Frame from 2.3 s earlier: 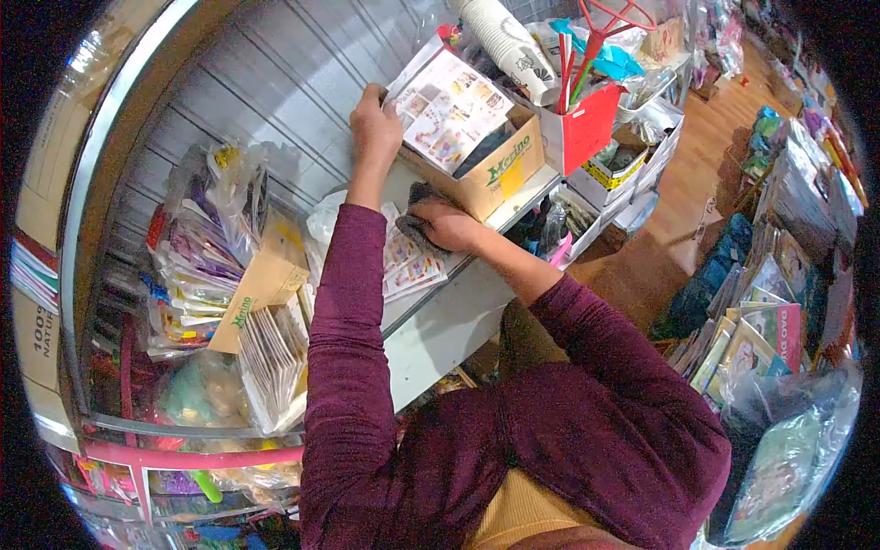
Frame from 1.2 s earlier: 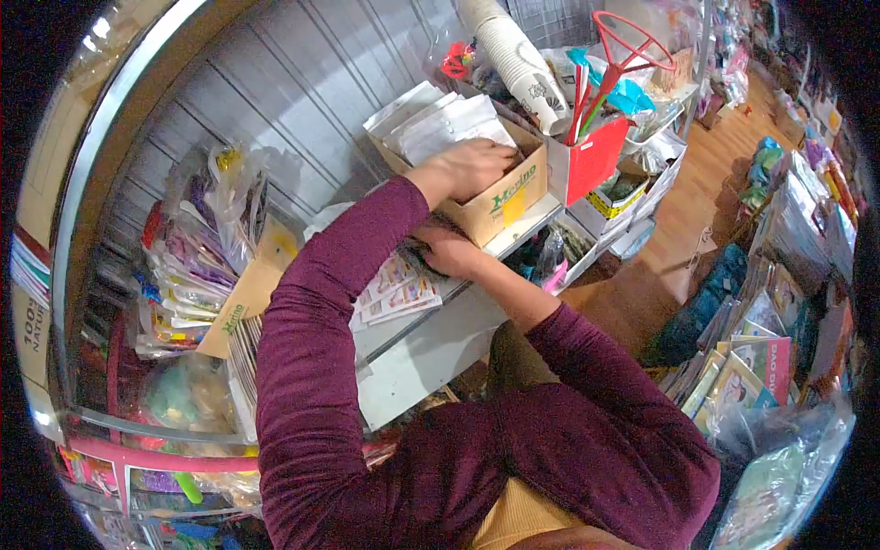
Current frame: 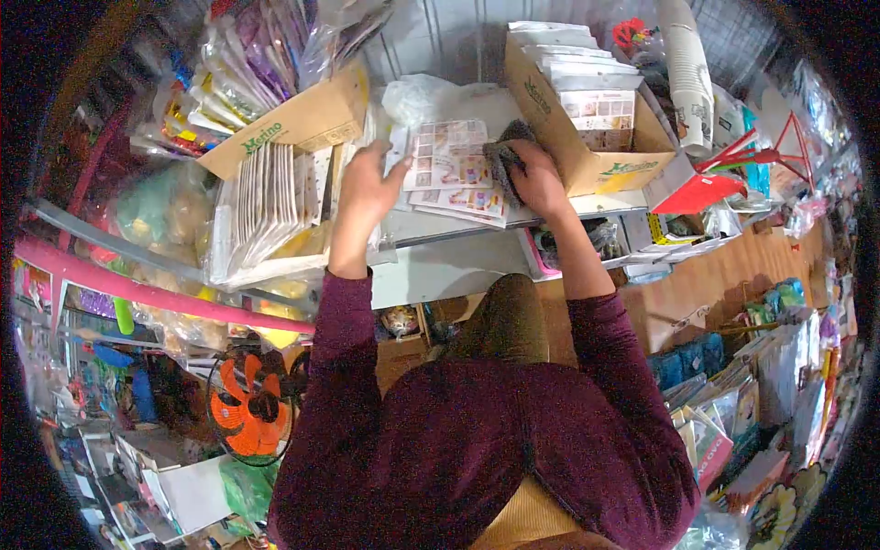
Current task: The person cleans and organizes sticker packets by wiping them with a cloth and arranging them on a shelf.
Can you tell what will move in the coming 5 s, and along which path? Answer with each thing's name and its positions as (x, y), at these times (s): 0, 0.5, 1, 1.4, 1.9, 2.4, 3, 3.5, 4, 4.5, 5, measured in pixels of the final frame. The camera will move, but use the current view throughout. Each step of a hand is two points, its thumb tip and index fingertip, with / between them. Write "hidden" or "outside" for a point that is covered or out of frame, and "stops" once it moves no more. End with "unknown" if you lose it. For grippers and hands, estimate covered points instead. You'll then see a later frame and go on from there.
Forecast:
dark gray cloth: (510, 158) (507, 162) (469, 168) (459, 171) (491, 147) (495, 142) (418, 186) (462, 137) (511, 173) (507, 159) (509, 163)
sticker packet: (447, 155) (447, 156) (456, 193) (454, 192) (464, 188) (422, 110) (444, 186) (439, 187) (519, 93) (620, 79) (608, 111)
left hand: (404, 158)/(388, 146) (400, 173)/(392, 166) (427, 220)/(417, 214) (427, 223)/(419, 218) (438, 213)/(429, 213) (374, 169)/(371, 152) (417, 245)/(422, 236) (420, 237)/(426, 224) (416, 55)/(407, 38) (603, 27)/(600, 21) (594, 69)/(590, 60)
right hand: (509, 164)/(506, 144) (513, 164)/(509, 142) (490, 183)/(472, 150) (470, 177)/(449, 149) (505, 149)/(494, 133) (506, 150)/(493, 127) (436, 199)/(410, 175) (461, 139)/(454, 131) (517, 174)/(507, 151) (517, 175)/(506, 149) (518, 181)/(505, 154)

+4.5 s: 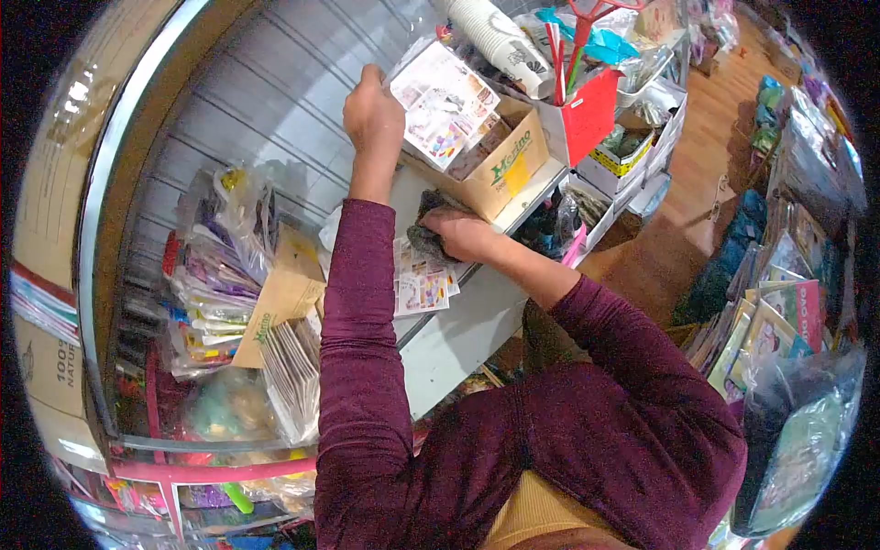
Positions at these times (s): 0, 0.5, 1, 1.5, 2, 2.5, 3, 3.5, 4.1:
dark gray cloth: (429, 228) (432, 231) (431, 227) (431, 234) (430, 234) (429, 233) (394, 292) (403, 295) (392, 272)
sticker packet: (440, 102) (462, 128) (462, 137) stops
sticker packet: (419, 279) (419, 279) (419, 279) (411, 276) (416, 274) (418, 272) (425, 261) stops
left hand: (386, 84)/(381, 81) (417, 115)/(410, 109) (348, 223)/(335, 215) (379, 300)/(359, 298) (384, 296)/(364, 296) (372, 289)/(361, 291) (381, 302)/(355, 287) (385, 320)/(365, 300) (385, 318)/(366, 292)
right hand: (444, 234)/(423, 222) (447, 239)/(425, 226) (451, 234)/(431, 224) (445, 230)/(424, 221) (446, 232)/(421, 221) (449, 232)/(423, 220) (413, 298)/(384, 284) (417, 301)/(392, 287) (401, 282)/(381, 274)

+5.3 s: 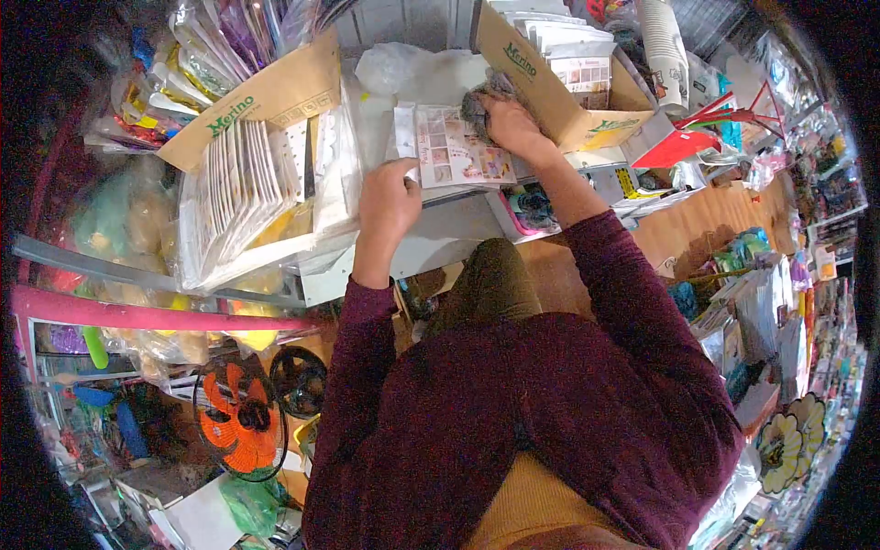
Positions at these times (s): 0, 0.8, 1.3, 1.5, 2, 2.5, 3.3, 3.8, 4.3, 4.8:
dark gray cloth: (484, 107) (487, 104) (480, 72) (434, 110) (450, 109) (495, 141) (500, 124) (499, 128) (496, 132) (495, 134)
sticker packet: (457, 146) (436, 53) (444, 147) (441, 165) (438, 149) (458, 73) (600, 61) (598, 79) hidden hidden
sticker packet: hidden (473, 193) (473, 193) (473, 193) (473, 193) (473, 193) (473, 193) (473, 193) (473, 193) (452, 150)
left hand: (411, 178)/(414, 160) (374, 94)/(374, 59) (425, 203)/(434, 186) (422, 205)/(432, 189) (419, 200)/(433, 185) (379, 35)/(377, 16) (590, 16)/(596, 11) (591, 48)/(593, 27) (428, 178)/(412, 144) (414, 167)/(387, 155)
right hand: (490, 112)/(478, 100) (494, 114)/(483, 95) (510, 94)/(485, 61) (466, 138)/(429, 117) (459, 114)/(443, 98) (510, 136)/(498, 111) (508, 143)/(495, 115) (507, 142)/(494, 114) (508, 135)/(499, 111) (510, 134)/(500, 111)

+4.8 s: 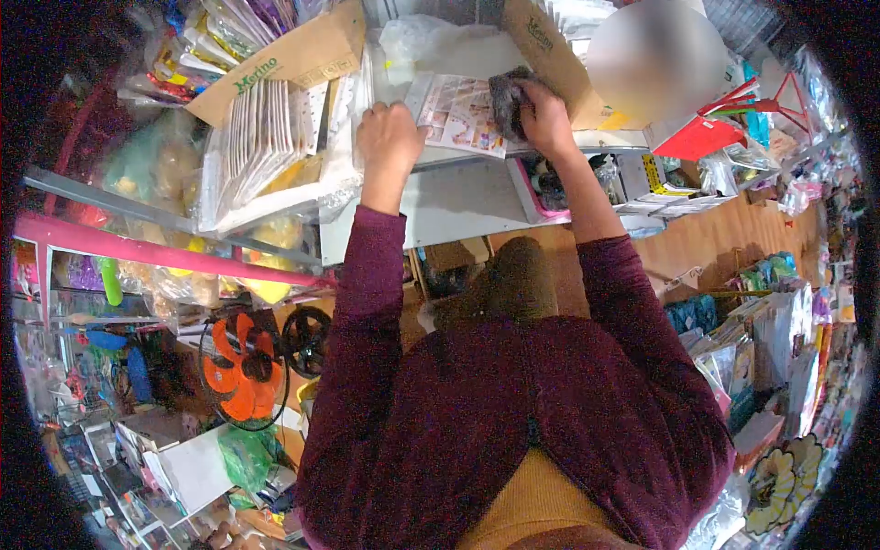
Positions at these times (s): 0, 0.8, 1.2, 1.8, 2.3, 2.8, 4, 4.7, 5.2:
dark gray cloth: (510, 104) (522, 126) (516, 125) (506, 124) (500, 129) (497, 119) (499, 110) (434, 141) (491, 91)
sticker packet: (461, 114) (461, 142) (462, 153) (463, 132) (465, 132) (456, 127) (460, 113) (487, 113) (471, 123)
left hand: (426, 130)/(400, 117) (421, 131)/(396, 113) (422, 130)/(401, 117) (420, 131)/(401, 113) (420, 131)/(400, 115) (426, 129)/(404, 111) (417, 120)/(400, 104) (425, 171)/(424, 169) (435, 162)/(426, 173)
right hand: (525, 106)/(516, 82) (527, 99)/(520, 81) (530, 99)/(520, 80) (522, 103)/(510, 83) (509, 110)/(500, 90) (510, 108)/(497, 86) (512, 114)/(499, 90) (450, 162)/(427, 133) (504, 91)/(494, 72)

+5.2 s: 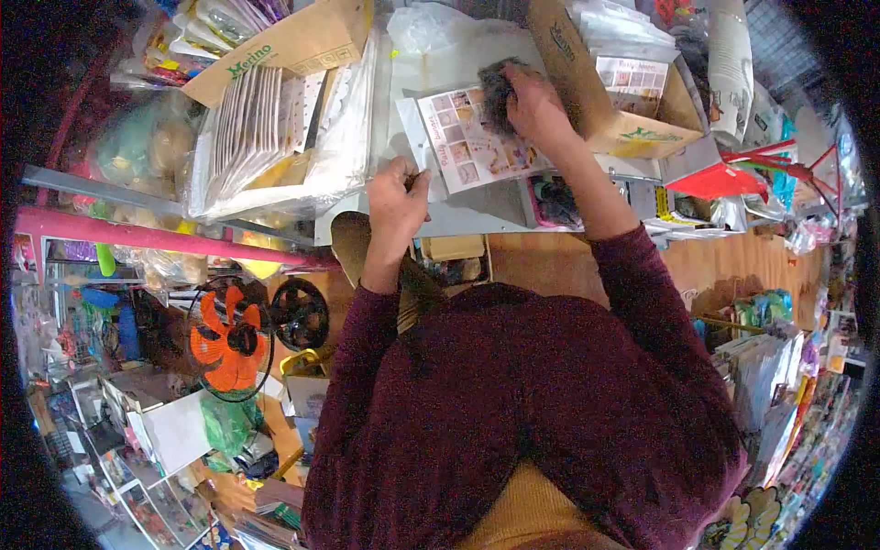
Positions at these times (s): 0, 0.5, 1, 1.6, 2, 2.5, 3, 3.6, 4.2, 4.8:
dark gray cloth: (500, 96) (454, 108) (520, 47) (455, 141) (507, 90) (505, 91) (503, 92) (504, 84) (505, 76) (505, 88)
sticker packet: (470, 136) (463, 145) (414, 86) (476, 122) (478, 127) (574, 54) (688, 45) (662, 44) (648, 66) (639, 82)
left hand: (428, 171)/(418, 182) (421, 174)/(413, 182) (387, 120)/(378, 123) (448, 199)/(455, 188) (449, 184)/(456, 171) outside outside outside (631, 58)/(632, 27) (263, 180)/(190, 157)
right hand: (515, 98)/(507, 76) (462, 122)/(440, 95) (543, 46)/(539, 12) (470, 162)/(439, 136) (514, 91)/(500, 73) (495, 90)/(499, 70) (515, 99)/(505, 79) (492, 84)/(501, 61) (511, 87)/(507, 63) (515, 92)/(500, 69)

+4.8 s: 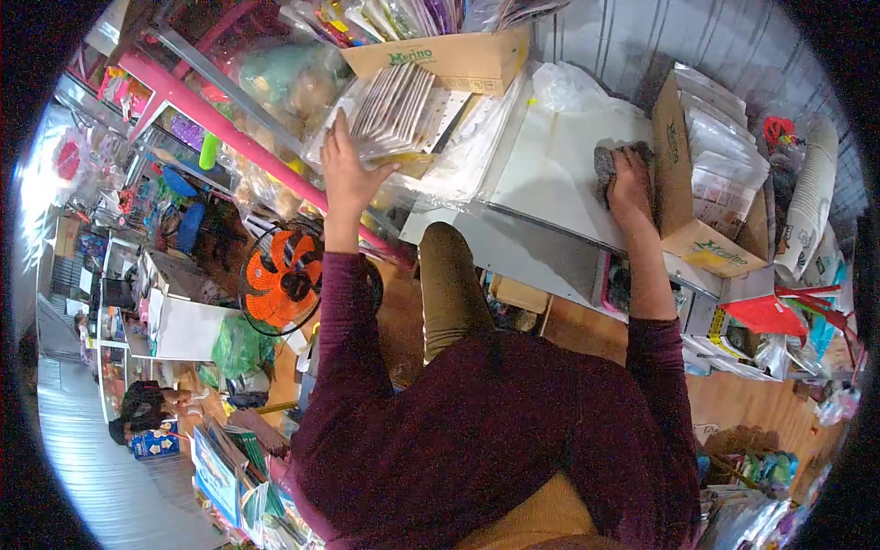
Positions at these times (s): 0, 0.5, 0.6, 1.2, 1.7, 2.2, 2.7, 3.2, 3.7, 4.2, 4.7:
dark gray cloth: (615, 168) (616, 170) (615, 170) (615, 167) (613, 190) (623, 220) (640, 194) (624, 163) (629, 165) (633, 180) (614, 172)
stack of sticker packets: (392, 107) (397, 102) (395, 100) (360, 80) (544, 80) (569, 165) (563, 146) stops
sticker packet: hidden hidden hidden hidden hidden (551, 147) (551, 147) (557, 135) (567, 135) (562, 166) (555, 199)
left hand: (387, 160)/(336, 112) (380, 143)/(354, 94) (377, 142)/(370, 98) (329, 113)/(318, 115) (478, 130)/(475, 90) (563, 218)/(583, 171) (492, 148)/(484, 133) (520, 152)/(506, 134) (545, 122)/(521, 95) (537, 164)/(509, 131) (516, 213)/(488, 169)
right hand: (621, 175)/(615, 149) (620, 175)/(613, 151) (621, 176)/(615, 151) (617, 171)/(613, 151) (632, 198)/(635, 163) (638, 222)/(638, 193) (667, 214)/(681, 174) (613, 220)/(607, 176) (621, 220)/(616, 177) (633, 232)/(629, 191) (619, 235)/(618, 182)

